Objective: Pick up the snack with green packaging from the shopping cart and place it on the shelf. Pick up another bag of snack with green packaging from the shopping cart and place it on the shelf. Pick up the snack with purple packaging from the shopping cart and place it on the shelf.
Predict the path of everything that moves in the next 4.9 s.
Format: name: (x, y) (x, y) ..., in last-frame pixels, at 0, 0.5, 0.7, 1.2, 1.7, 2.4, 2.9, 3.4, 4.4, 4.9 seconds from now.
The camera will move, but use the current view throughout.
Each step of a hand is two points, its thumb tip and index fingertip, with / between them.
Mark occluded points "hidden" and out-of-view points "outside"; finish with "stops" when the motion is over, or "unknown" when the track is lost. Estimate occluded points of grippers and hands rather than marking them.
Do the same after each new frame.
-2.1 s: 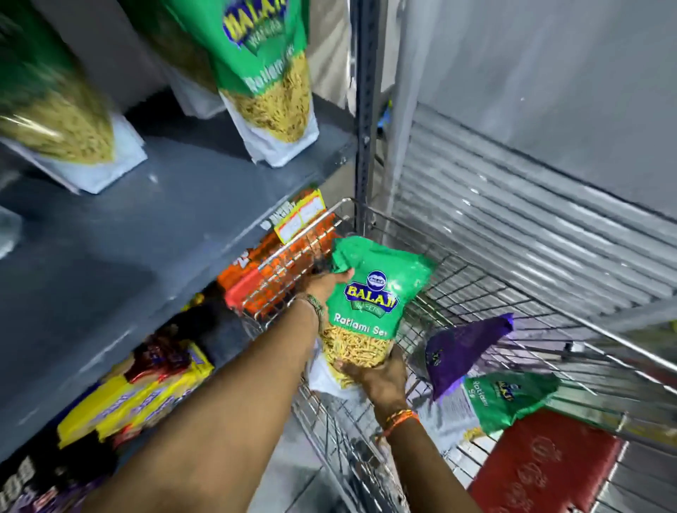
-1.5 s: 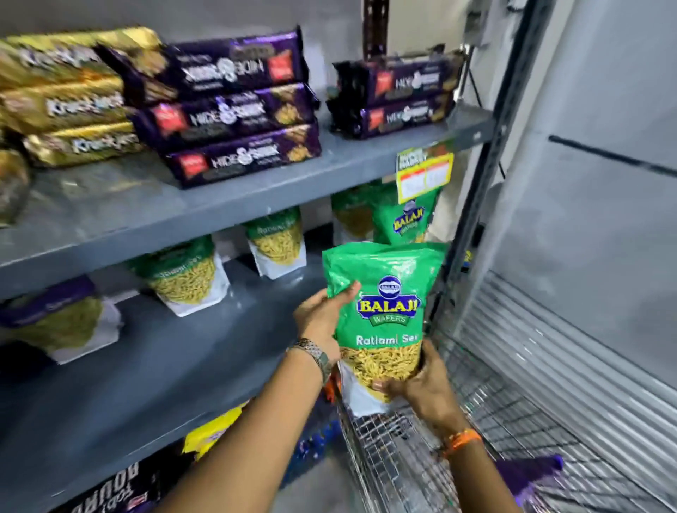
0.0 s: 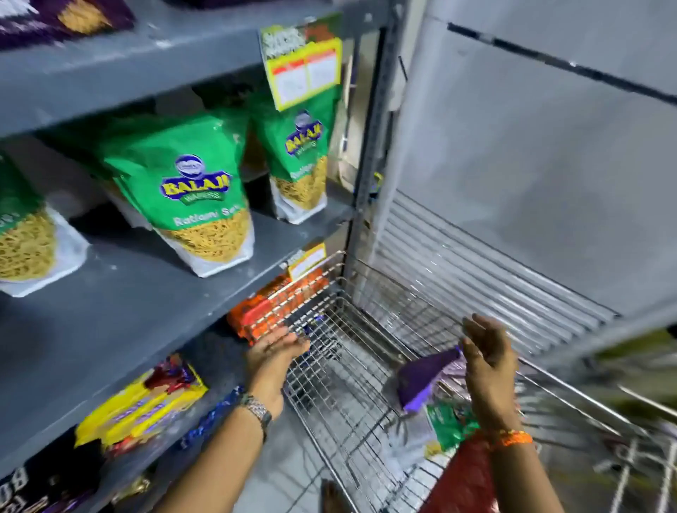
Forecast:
green Balaji Ratlami Sev bag: (432, 432) (440, 420) (443, 421) (441, 418) (454, 426) (394, 358) (104, 263) (72, 259) (65, 256) (65, 256)
left hand: (315, 353)/(300, 336) (410, 455)/(385, 425) (416, 471)/(396, 436) (419, 453)/(398, 432) (418, 486)/(395, 450) (352, 451)/(336, 389) (114, 352)/(98, 330) (94, 326)/(75, 299) (397, 404)/(367, 363) (411, 397)/(406, 386)
right hand: (462, 354)/(465, 329) (456, 438)/(464, 428) (458, 428)/(471, 426) (465, 404)/(481, 418) (479, 403)/(484, 410) (434, 344)/(421, 331) (161, 224)/(171, 221) (120, 242)/(125, 225) (483, 401)/(485, 383) (427, 415)/(428, 386)

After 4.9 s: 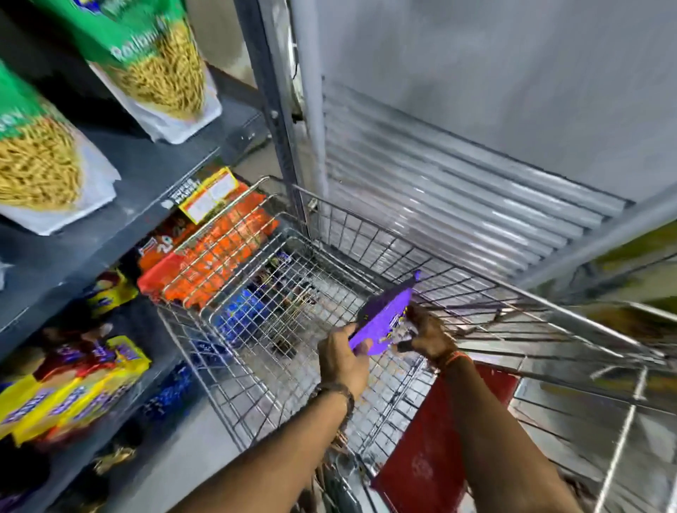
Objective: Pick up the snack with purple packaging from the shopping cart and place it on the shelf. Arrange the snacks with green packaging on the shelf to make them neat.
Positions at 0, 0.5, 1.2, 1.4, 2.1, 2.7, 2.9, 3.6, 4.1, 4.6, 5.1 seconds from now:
purple Balaji Aloo Sev bag: (384, 316) (353, 313) (119, 286) outside outside outside outside outside outside stops
left hand: (365, 344)/(361, 331) (317, 294)/(312, 290) outside outside unknown
right hand: (402, 353)/(404, 321) (370, 355)/(375, 315) (204, 361)/(223, 328) outside/(13, 347) outside unknown

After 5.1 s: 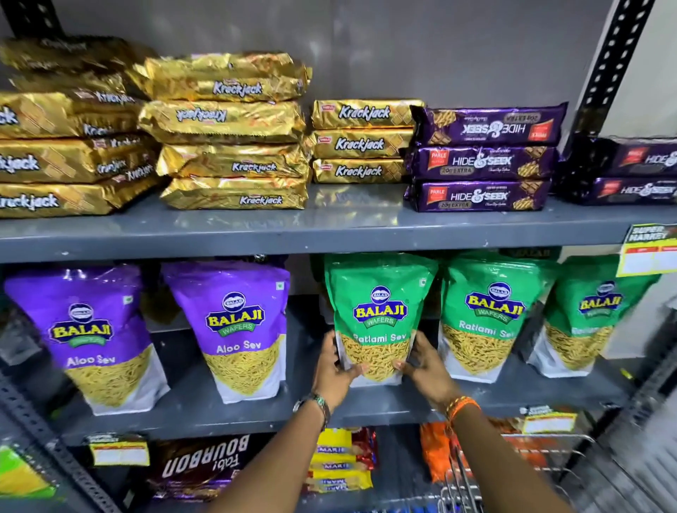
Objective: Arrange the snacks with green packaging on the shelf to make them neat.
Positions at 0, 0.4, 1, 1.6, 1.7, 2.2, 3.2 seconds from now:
green Balaji Ratlami Sev bag: (489, 315) (489, 315) (489, 315) (483, 317) (483, 317) (484, 317) (473, 319)
green Balaji Ratlami Sev bag: (378, 319) (367, 321) (367, 321) (367, 321) (367, 321) (367, 321) (359, 321)
left hand: (367, 369)/(347, 336) (357, 374)/(338, 338) (354, 393)/(336, 363) (444, 359)/(432, 324) (441, 365)/(436, 329) (401, 388)/(375, 373) (368, 385)/(346, 360)
right hand: (394, 365)/(394, 333) (385, 367)/(385, 337) (419, 361)/(429, 330) (491, 358)/(507, 332) (491, 357)/(501, 331) (482, 364)/(495, 337) (476, 365)/(485, 338)

